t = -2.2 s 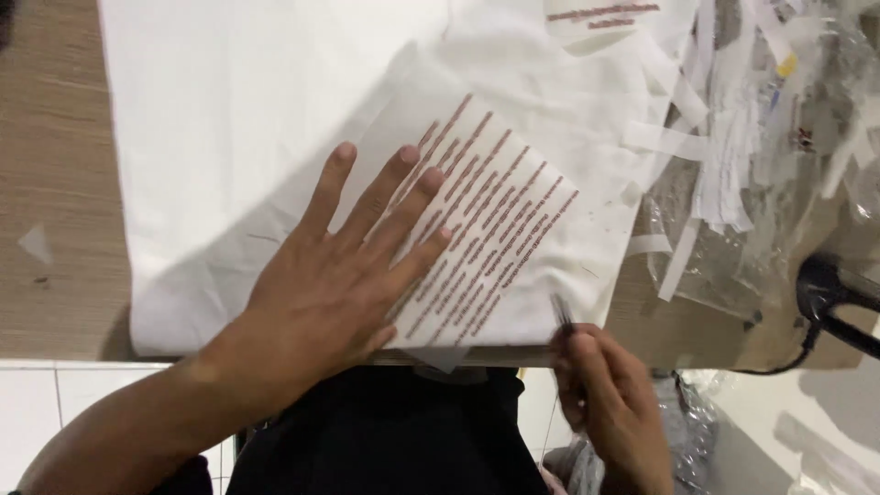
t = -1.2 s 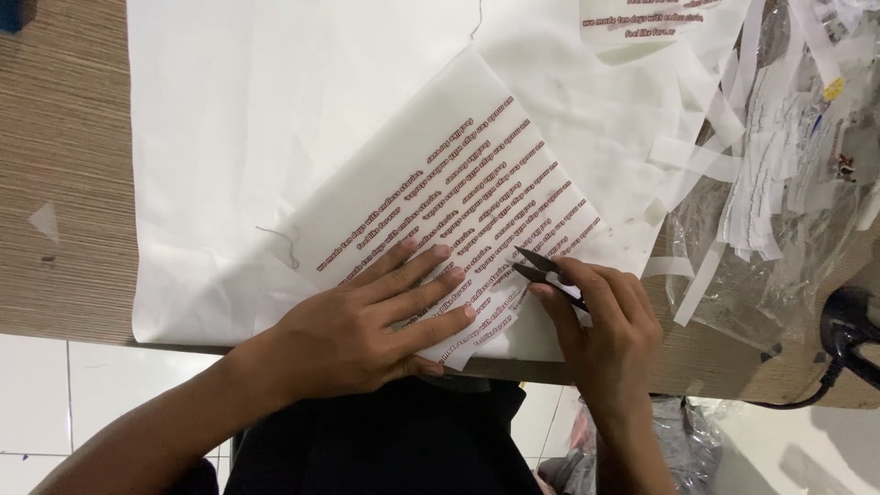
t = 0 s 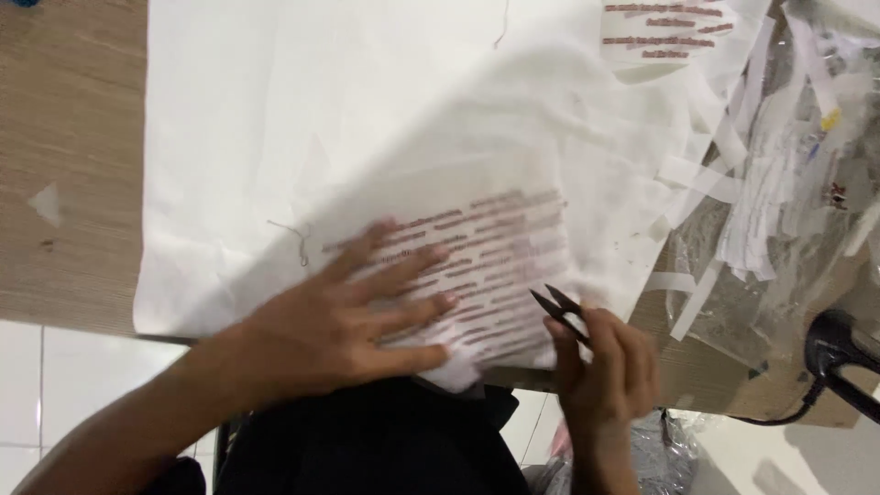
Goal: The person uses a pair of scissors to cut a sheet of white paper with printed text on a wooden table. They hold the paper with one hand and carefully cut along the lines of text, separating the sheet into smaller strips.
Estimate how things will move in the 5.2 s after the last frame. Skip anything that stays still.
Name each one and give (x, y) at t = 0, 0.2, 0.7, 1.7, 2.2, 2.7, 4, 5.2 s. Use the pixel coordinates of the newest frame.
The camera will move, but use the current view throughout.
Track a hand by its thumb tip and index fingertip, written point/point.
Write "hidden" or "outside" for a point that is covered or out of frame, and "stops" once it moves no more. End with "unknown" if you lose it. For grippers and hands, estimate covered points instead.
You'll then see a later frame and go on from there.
translucent white sheet with red printed text: (443, 261) (413, 228) (380, 182) (373, 178) (372, 178) (367, 180) (441, 240) (452, 246)
blue thread snips with black blades: (572, 323) (552, 327) (462, 255) (429, 257) (416, 256) (407, 255) (510, 379) (488, 380)
left hand: (394, 360)/(441, 354) (312, 324)/(370, 288) (278, 271)/(298, 253) (279, 273)/(296, 255) (281, 274)/(296, 255) (277, 274)/(294, 257) (412, 341)/(409, 321) (420, 354)/(416, 329)
right hand: (554, 323)/(585, 313) (539, 334)/(560, 303) (445, 271)/(452, 238) (428, 255)/(434, 249) (416, 256)/(423, 246) (404, 258)/(413, 247) (528, 370)/(486, 377) (496, 363)/(474, 391)

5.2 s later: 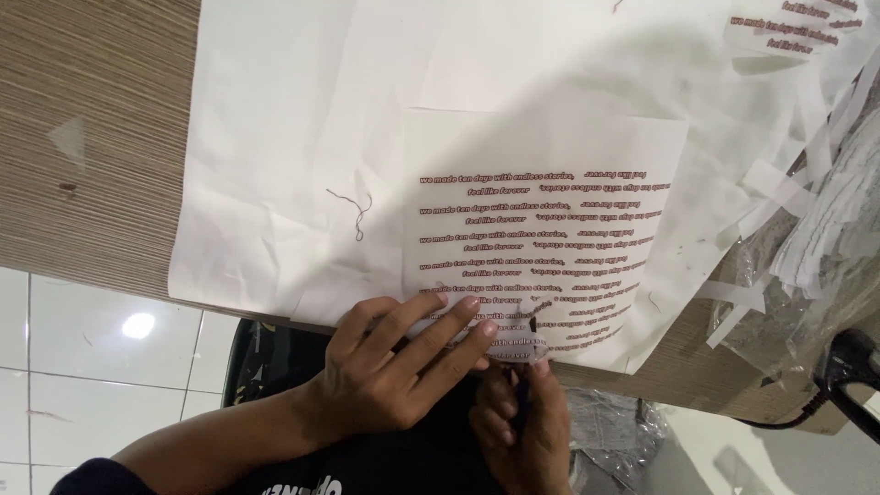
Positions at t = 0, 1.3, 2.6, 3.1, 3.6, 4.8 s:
translucent white sheet with red printed text: (539, 241) (546, 243) (547, 243) (568, 252) (569, 206) (545, 201)
blue thread snips with black blades: (528, 371) (531, 366) (527, 350) (518, 365) (599, 399) (525, 366)
left hand: (491, 353)/(490, 327) (491, 354)/(485, 331) (498, 356)/(490, 335) (539, 415)/(515, 341) (518, 303)/(488, 198) (560, 275)/(512, 287)
right hand: (539, 356)/(512, 380) (541, 355)/(504, 378) (535, 346)/(523, 386) (520, 361)/(505, 400) (596, 417)/(567, 393) (479, 376)/(504, 301)

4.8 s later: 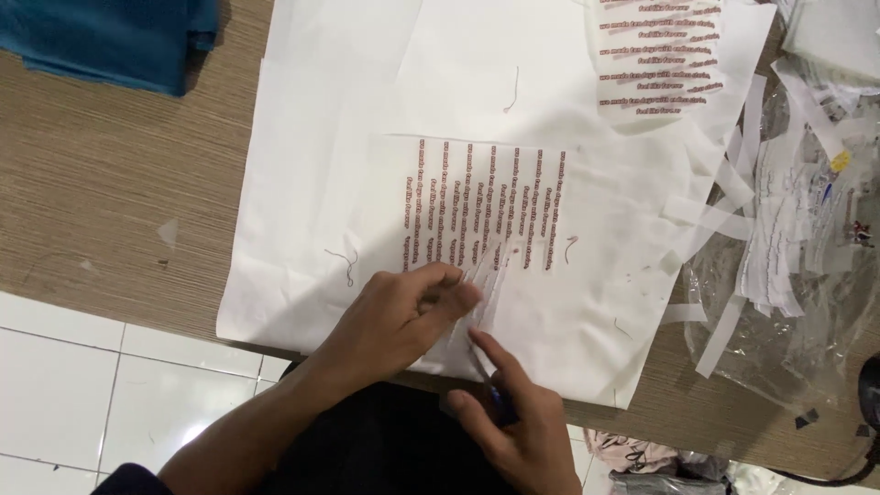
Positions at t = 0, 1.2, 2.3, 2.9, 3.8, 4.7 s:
translucent white sheet with red printed text: (465, 241) (472, 267) (479, 271) (475, 271) (472, 269) (485, 250)
blue thread snips with black blades: (492, 388) (520, 329) (521, 325) (519, 318) (567, 355) (566, 268)
left hand: (478, 290)/(458, 310) (485, 320)/(460, 324) (492, 330)/(468, 334) (488, 330)/(466, 331) (499, 419)/(495, 335) (461, 323)/(471, 274)
right hand: (453, 399)/(470, 332) (533, 320)/(510, 364) (530, 317)/(501, 354) (533, 309)/(515, 357) (581, 344)/(564, 392) (554, 275)/(568, 254)

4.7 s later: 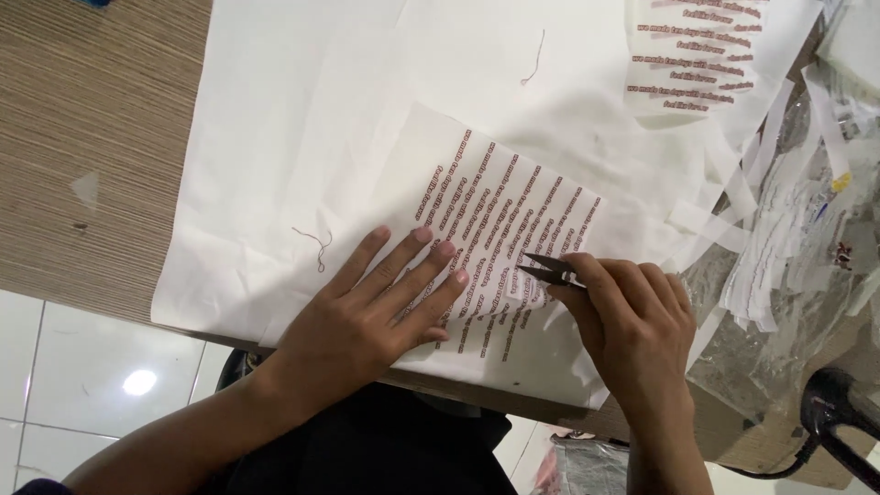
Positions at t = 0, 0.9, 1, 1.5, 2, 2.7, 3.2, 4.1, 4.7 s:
translucent white sheet with red printed text: (481, 247) (479, 239) (478, 238) (477, 241) (460, 250) (430, 219) (429, 211) (427, 195) (432, 198)
blue thread snips with black blades: (567, 275) (548, 272) (548, 271) (542, 270) (608, 286) (527, 345) (506, 271) (483, 265) (469, 259)
left hand: (446, 326)/(464, 275) (445, 331)/(466, 273) (445, 332)/(465, 276) (442, 338)/(465, 276) (397, 338)/(456, 278) (294, 310)/(331, 240) (347, 293)/(368, 256) (364, 310)/(363, 248) (376, 310)/(369, 253)
right hand: (552, 281)/(570, 260) (540, 278)/(553, 260) (537, 278)/(552, 258) (529, 273)/(544, 255) (585, 293)/(607, 267) (495, 351)/(521, 344) (493, 277)/(511, 257) (467, 265)/(490, 257) (458, 262)/(480, 253)

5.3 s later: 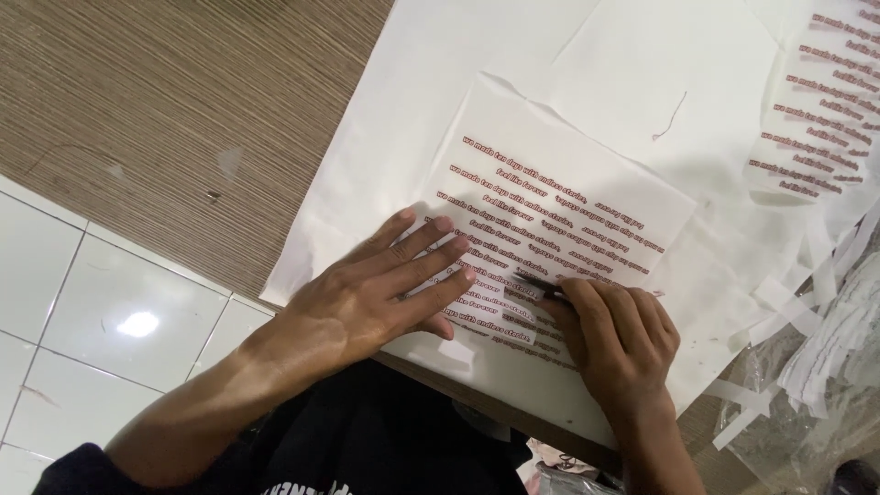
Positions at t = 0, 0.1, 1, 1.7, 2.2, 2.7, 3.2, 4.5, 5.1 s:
translucent white sheet with red printed text: (540, 230) (541, 231) (571, 291) (570, 293) (561, 291) (566, 296) (579, 303) (641, 330) (641, 330)
blue thread snips with black blades: (554, 290) (552, 290) (586, 393) (557, 385) (557, 386) (556, 380) (544, 383) (674, 403) (674, 403)
left hand: (465, 327)/(480, 272) (462, 330)/(481, 274) (539, 399)/(526, 347) (537, 421)/(537, 359) (531, 422)/(531, 359) (535, 426)/(537, 362) (542, 429)/(544, 373) (549, 363)/(600, 376) (511, 362)/(568, 361)
right hand: (543, 294)/(566, 286) (541, 293)/(561, 285) (608, 393)/(577, 417) (551, 403)/(551, 403) (549, 404)/(546, 401) (567, 388)/(544, 409) (530, 416)/(548, 382) outside outside

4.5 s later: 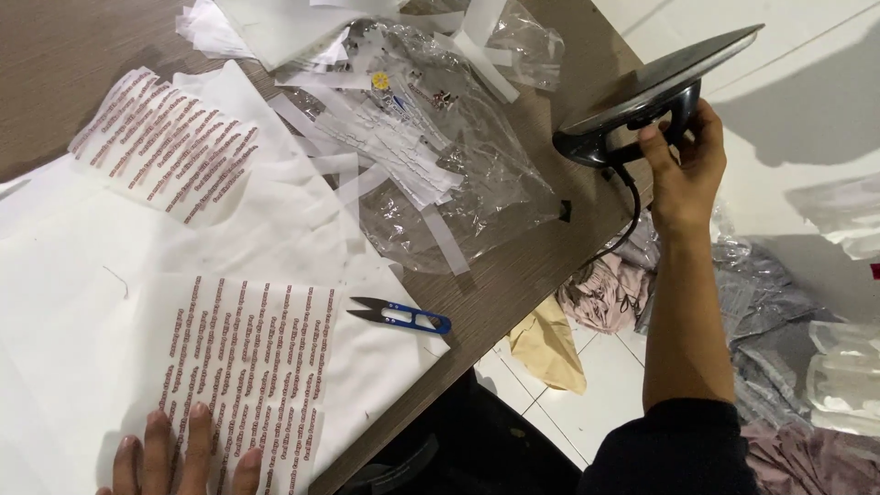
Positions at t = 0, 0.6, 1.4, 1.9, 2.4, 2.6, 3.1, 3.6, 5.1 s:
translucent white sheet with red printed text: (234, 388) (234, 388) (234, 388) (234, 388) (175, 433) (178, 438) (166, 426) (192, 396) (223, 386)
blue thread snips with black blades: (400, 316) (400, 316) (400, 316) (400, 316) (400, 316) (389, 320) (383, 315) (363, 393) (334, 401)
left hand: (263, 465)/(249, 447) (267, 490)/(244, 461) (242, 470)/(178, 432) (238, 470)/(173, 430) outside/(151, 469) outside/(183, 472) (241, 488)/(218, 477) outside/(218, 485) (188, 449)/(179, 384)
right hand: (643, 126)/(681, 99) (612, 123)/(638, 111) (607, 123)/(635, 115) (610, 123)/(649, 112) (503, 208)/(515, 212) (393, 321)/(405, 296) (388, 327)/(391, 309) (356, 379)/(353, 401) (327, 403)/(320, 425)

